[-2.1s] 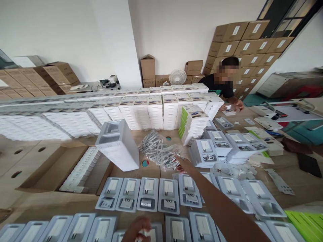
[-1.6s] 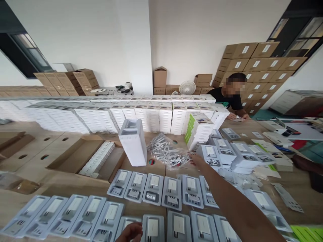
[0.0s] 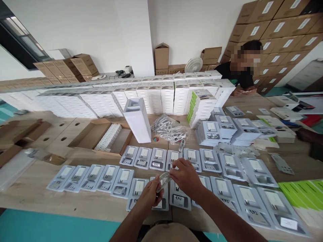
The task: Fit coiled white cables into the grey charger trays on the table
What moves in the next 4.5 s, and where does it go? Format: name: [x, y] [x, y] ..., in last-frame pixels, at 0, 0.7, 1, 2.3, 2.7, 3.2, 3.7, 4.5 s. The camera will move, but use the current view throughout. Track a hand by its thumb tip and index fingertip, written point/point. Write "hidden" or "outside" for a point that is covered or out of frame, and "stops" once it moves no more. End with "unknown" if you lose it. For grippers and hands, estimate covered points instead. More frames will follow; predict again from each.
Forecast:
coiled white cable: [163, 182] [160, 184] [160, 178] [161, 181] [162, 183] [153, 201] [93, 238] [67, 198]
left hand: [160, 175]/[158, 189] [157, 180]/[162, 187] [157, 183]/[158, 181] [158, 182]/[160, 187] [161, 183]/[162, 192] [151, 207]/[151, 212] [84, 239]/outside [38, 199]/[45, 194]
right hand: [172, 174]/[171, 175] [164, 177]/[165, 182] [169, 178]/[165, 174] [168, 176]/[168, 178] [168, 177]/[168, 180] [155, 198]/[157, 194] [90, 239]/[97, 232] [63, 198]/[68, 198]

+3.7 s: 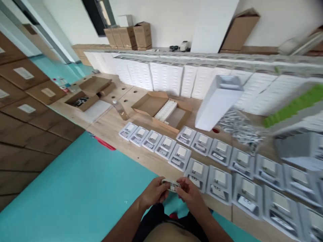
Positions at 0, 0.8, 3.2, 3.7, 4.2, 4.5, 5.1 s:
coiled white cable: [171, 185] [141, 146] hidden [123, 133] stops
coiled white cable: hidden hidden hidden [222, 128] [148, 123] [128, 118] [121, 115]
left hand: [171, 183]/[169, 189] [118, 137]/[121, 135] unknown
right hand: [176, 186]/[177, 183] [142, 144]/[143, 146] unknown

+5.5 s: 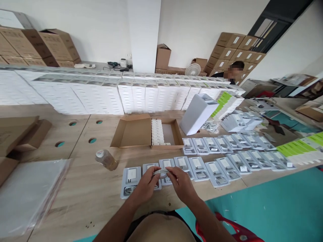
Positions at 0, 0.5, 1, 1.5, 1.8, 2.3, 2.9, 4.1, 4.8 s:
coiled white cable: [162, 173] [161, 179] [162, 183] [163, 177] [158, 172] [154, 185] [152, 187] hidden hidden
left hand: [160, 174]/[162, 172] [159, 180]/[163, 177] [160, 184]/[163, 181] [139, 182]/[140, 176] [147, 185]/[151, 177] [150, 193]/[150, 194] [150, 193]/[151, 193] unknown
right hand: [170, 173]/[165, 168] [168, 175]/[168, 179] [167, 182]/[168, 180] [167, 178]/[167, 177] [164, 171]/[164, 172] [161, 181]/[160, 182] [156, 191]/[154, 188] [224, 137]/[220, 135] unknown

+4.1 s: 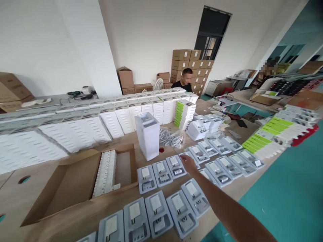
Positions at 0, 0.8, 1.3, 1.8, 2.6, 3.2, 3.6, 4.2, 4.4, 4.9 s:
coiled white cable: hidden hidden [155, 212] outside outside outside outside outside outside outside

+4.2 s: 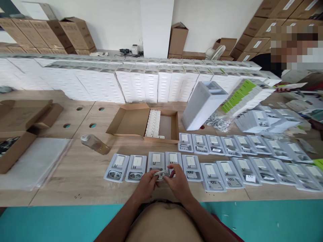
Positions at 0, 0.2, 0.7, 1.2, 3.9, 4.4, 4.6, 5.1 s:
coiled white cable: [163, 173] [159, 186] [162, 167] [156, 172] [154, 170] stops
coiled white cable: hidden hidden hidden hidden [237, 137] [181, 165] [176, 172] [171, 174]
left hand: [160, 175]/[164, 173] [159, 188]/[162, 185] [150, 175]/[153, 164] [151, 177]/[153, 178] unknown
right hand: [167, 175]/[168, 169] [166, 186]/[167, 185] [171, 168]/[170, 168] [162, 171]/[160, 172] [234, 139]/[232, 140] [188, 165]/[186, 157] [184, 167]/[185, 170] [177, 169]/[176, 174]

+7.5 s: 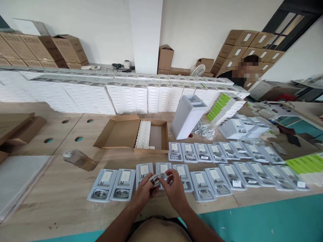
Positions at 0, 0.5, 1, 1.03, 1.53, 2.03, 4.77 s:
coiled white cable: [158, 178] [157, 172] [178, 178] [177, 178] [173, 179] [165, 183] hidden
left hand: [155, 185]/[157, 182] [155, 172]/[156, 175] [159, 185]/[161, 179] [159, 185]/[161, 178] [165, 189]/[165, 190] [160, 187]/[162, 188] unknown
right hand: [162, 178]/[164, 175] [164, 173]/[160, 169] [181, 176]/[181, 176] [181, 176]/[182, 176] [178, 177]/[177, 178] [171, 180]/[169, 182] unknown

